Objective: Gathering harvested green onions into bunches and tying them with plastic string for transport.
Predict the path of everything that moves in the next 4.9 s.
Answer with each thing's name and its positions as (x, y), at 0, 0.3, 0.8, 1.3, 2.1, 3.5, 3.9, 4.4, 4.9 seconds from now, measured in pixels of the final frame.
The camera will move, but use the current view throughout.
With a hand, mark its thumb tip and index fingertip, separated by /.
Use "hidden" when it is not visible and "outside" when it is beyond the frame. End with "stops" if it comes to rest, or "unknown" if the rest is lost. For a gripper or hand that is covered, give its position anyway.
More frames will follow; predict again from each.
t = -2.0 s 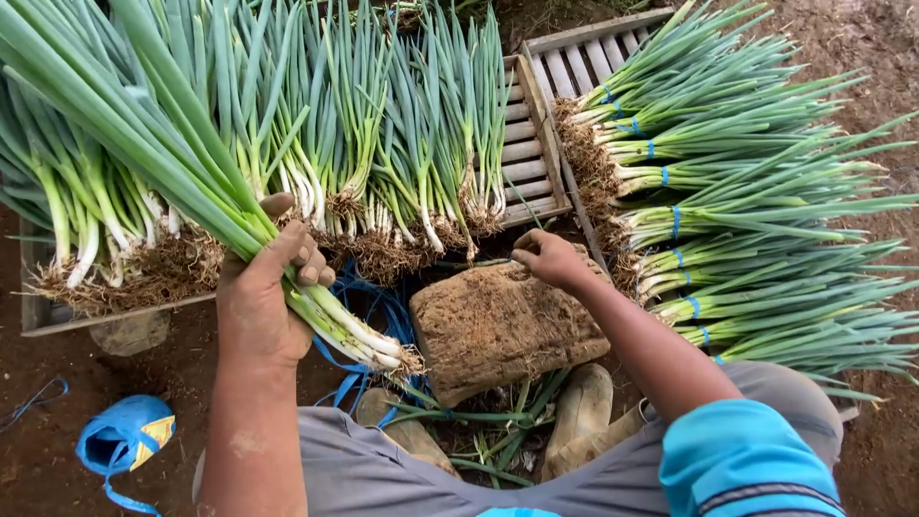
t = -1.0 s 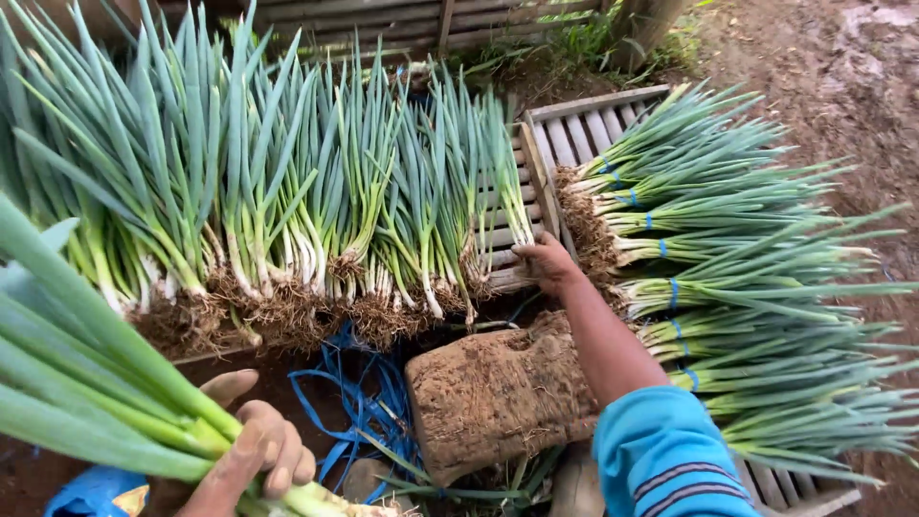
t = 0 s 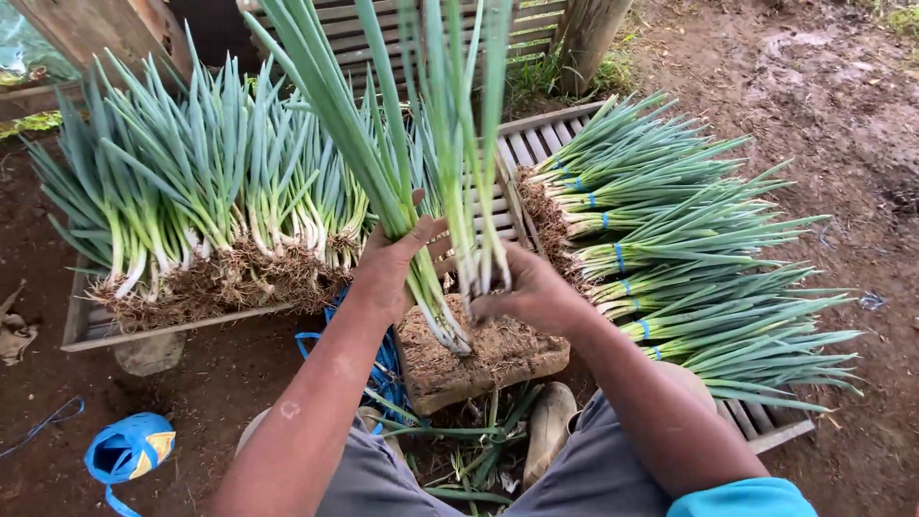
large bunch of green onions: (385, 187) (407, 200) (395, 196) (442, 211) (458, 220) (455, 254) (462, 252) (396, 213) (342, 200)
small handful of green onions: (471, 180) (455, 221) (497, 174) (495, 188) (543, 196) (499, 256) (518, 251) (487, 281) (490, 308)
left hand: (426, 218)/(420, 196) (454, 242)/(431, 216) (449, 241)/(432, 216) (475, 274)/(471, 255) (483, 283)/(476, 258) (399, 283)/(399, 276) (434, 287)/(426, 278) (410, 249)/(399, 243) (381, 218)/(355, 216)
right hand: (471, 305)/(469, 272) (455, 294)/(457, 266) (488, 265)/(489, 249) (463, 272)/(472, 230) (502, 227)/(505, 213) (480, 300)/(488, 274) (458, 313)/(483, 268) (493, 310)/(484, 282) (504, 339)/(501, 324)

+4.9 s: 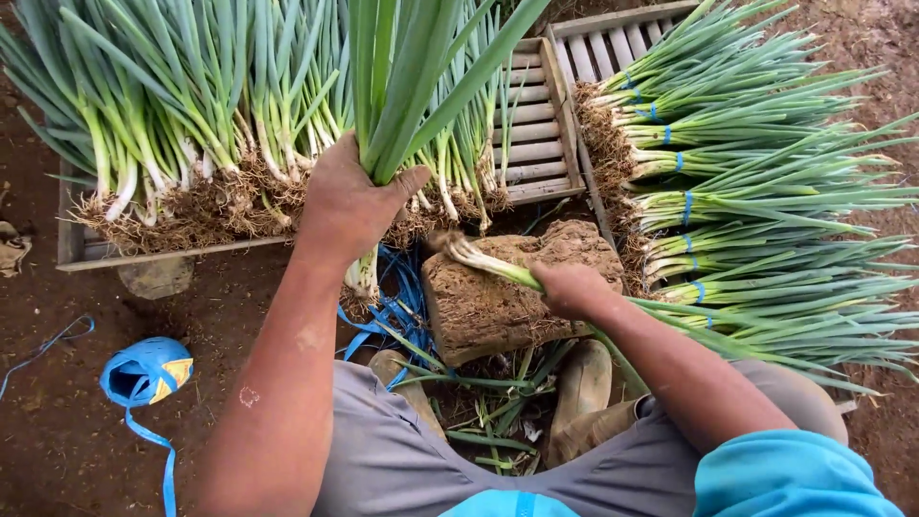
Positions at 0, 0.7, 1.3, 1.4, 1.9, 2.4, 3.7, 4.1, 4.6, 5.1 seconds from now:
large bunch of green onions: (382, 129) (365, 123) (363, 122) (362, 127) (353, 126) (358, 128) (370, 132) (370, 130) (389, 131) (410, 129)
small handful of green onions: (560, 287) (563, 277) (563, 284) (559, 274) (545, 293) (541, 286) (541, 214) (529, 237) (544, 237) (548, 209)
left hand: (431, 158)/(397, 151) (420, 153)/(379, 148) (415, 158)/(374, 149) (416, 159)/(372, 153) (419, 153)/(370, 154) (412, 154)/(367, 156) (426, 167)/(383, 161) (424, 158)/(381, 152) (441, 167)/(401, 155) (449, 163)/(432, 163)
right hand: (539, 296)/(537, 280) (532, 280)/(538, 265) (533, 287)/(535, 275) (522, 275)/(533, 258) (517, 311)/(523, 300) (519, 309)/(515, 291) (535, 247)/(523, 246) (523, 260)/(552, 246) (534, 276)/(548, 262) (548, 244)/(541, 221)

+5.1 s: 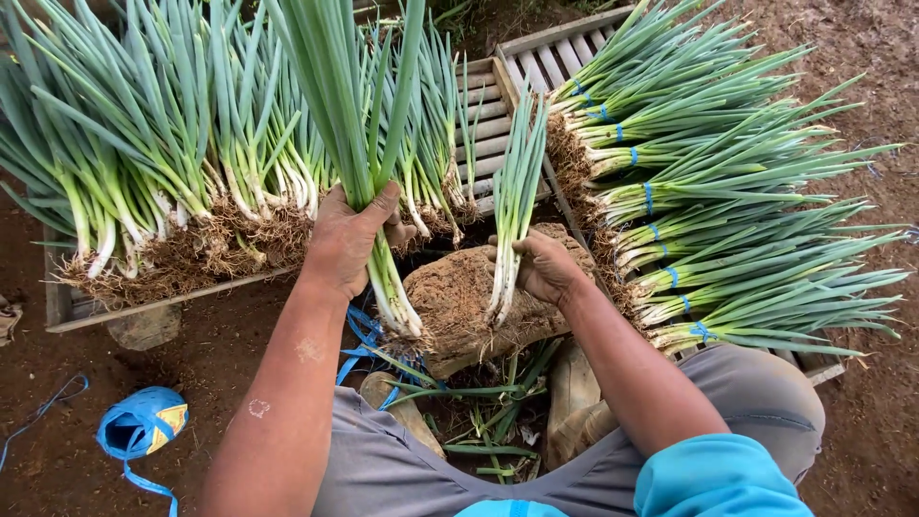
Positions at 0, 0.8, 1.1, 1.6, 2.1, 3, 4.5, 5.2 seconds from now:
large bunch of green onions: (359, 158) (408, 162) (398, 165) (328, 168) (398, 190) (451, 191) (440, 203) (338, 166)
left hand: (399, 184)/(385, 186) (480, 216)/(435, 183) (445, 207)/(432, 186) (375, 194)/(363, 158) (443, 250)/(449, 206) (512, 261)/(486, 242) (492, 256)/(484, 238) (349, 207)/(375, 149)
right hand: (516, 248)/(508, 228) (443, 263)/(446, 188) (476, 213)/(469, 184) (457, 279)/(445, 250) (477, 227)/(467, 196) (474, 210)/(501, 145) (478, 206)/(509, 139) (461, 282)/(453, 225)

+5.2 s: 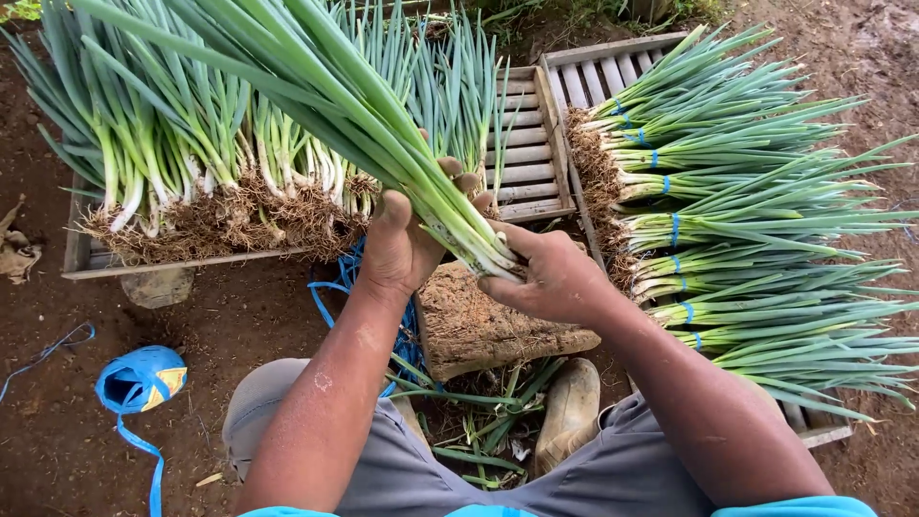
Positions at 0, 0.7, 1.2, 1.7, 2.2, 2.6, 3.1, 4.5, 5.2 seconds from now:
large bunch of green onions: (385, 151) (341, 163) (342, 160) (356, 160) (426, 177) (425, 173) (442, 176) (325, 138) (316, 150)
left hand: (394, 192)/(424, 138) (411, 166)/(383, 150) (412, 164)/(385, 151) (427, 174)/(405, 165) (494, 210)/(471, 195) (489, 208)/(469, 194) (491, 214)/(465, 192) (377, 183)/(362, 171) (371, 188)/(355, 169)
right hand: (489, 282)/(487, 224) (578, 191)/(507, 158) (563, 223)/(505, 163) (599, 197)/(530, 180) (484, 239)/(491, 244) (489, 256)/(496, 251) (502, 237)/(494, 251) (523, 234)/(531, 228) (507, 219)/(499, 221)

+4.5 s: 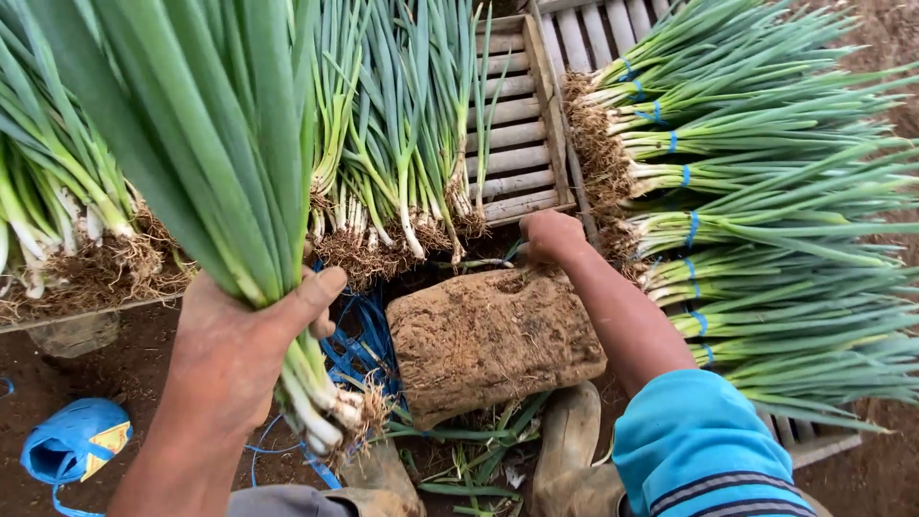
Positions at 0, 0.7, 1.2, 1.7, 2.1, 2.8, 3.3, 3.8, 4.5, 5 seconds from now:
large bunch of green onions: (244, 230) (232, 251) (414, 285) (445, 278) (411, 255) (448, 250) (454, 259) (465, 277) (495, 292) (490, 299)
short piece of blue plastic string: hidden (490, 233) (517, 298) (504, 387) (532, 360) (501, 364) (501, 365) (469, 337) (443, 315) (483, 345)
left hand: (328, 290)/(308, 263) (320, 301)/(296, 263) (492, 372)/(474, 335) (514, 372)/(475, 334) (476, 328)/(446, 306) (501, 324)/(468, 302) (502, 325)/(470, 306) (506, 322)/(460, 311) (490, 346)/(479, 332) (455, 353)/(444, 345)
right hand: (525, 254)/(534, 246) (506, 246)/(497, 246) (549, 296)/(538, 292) (525, 406)/(519, 392) (602, 388)/(600, 373) (518, 400)/(516, 387) (521, 404)/(523, 391) (487, 382)/(490, 371) (507, 358)/(510, 356) (501, 361)/(506, 363)

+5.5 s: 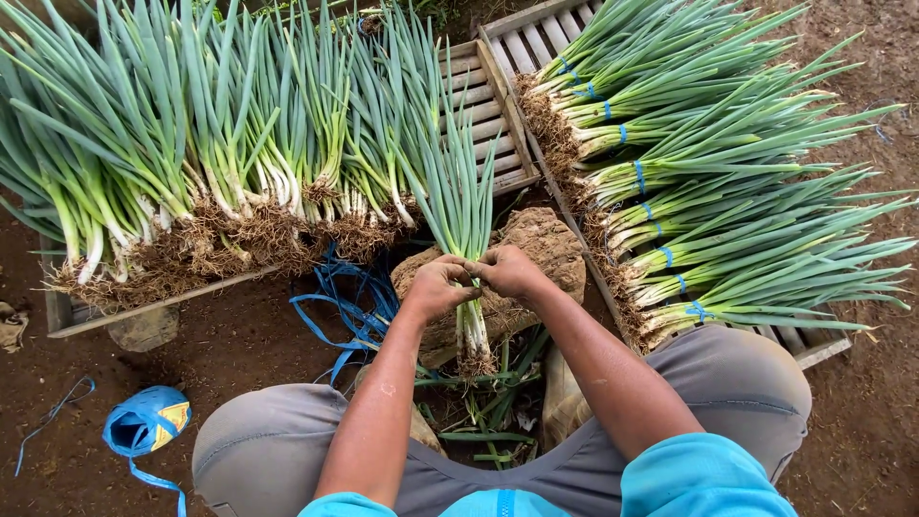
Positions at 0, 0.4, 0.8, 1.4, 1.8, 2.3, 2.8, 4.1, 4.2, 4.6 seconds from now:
short piece of blue plastic string: (467, 280) (457, 246) (450, 264) (470, 285) (465, 287) (463, 289) (467, 273) (439, 265) (443, 266) (446, 277)
left hand: (478, 293)/(472, 292) (473, 281)/(468, 280) (466, 270)/(462, 274) (457, 281)/(456, 270) (454, 289)/(453, 292) (441, 290)/(442, 294) (445, 275)/(451, 280) (468, 281)/(464, 283) (471, 287)/(467, 288) (475, 287)/(473, 287)
right hand: (468, 265)/(476, 277) (481, 236)/(477, 250) (460, 284)/(466, 265) (487, 268)/(486, 271) (494, 269)/(492, 275) (501, 275)/(495, 278) (501, 272)/(497, 279) (468, 283)/(465, 271) (470, 297)/(466, 280) (479, 293)/(474, 286)

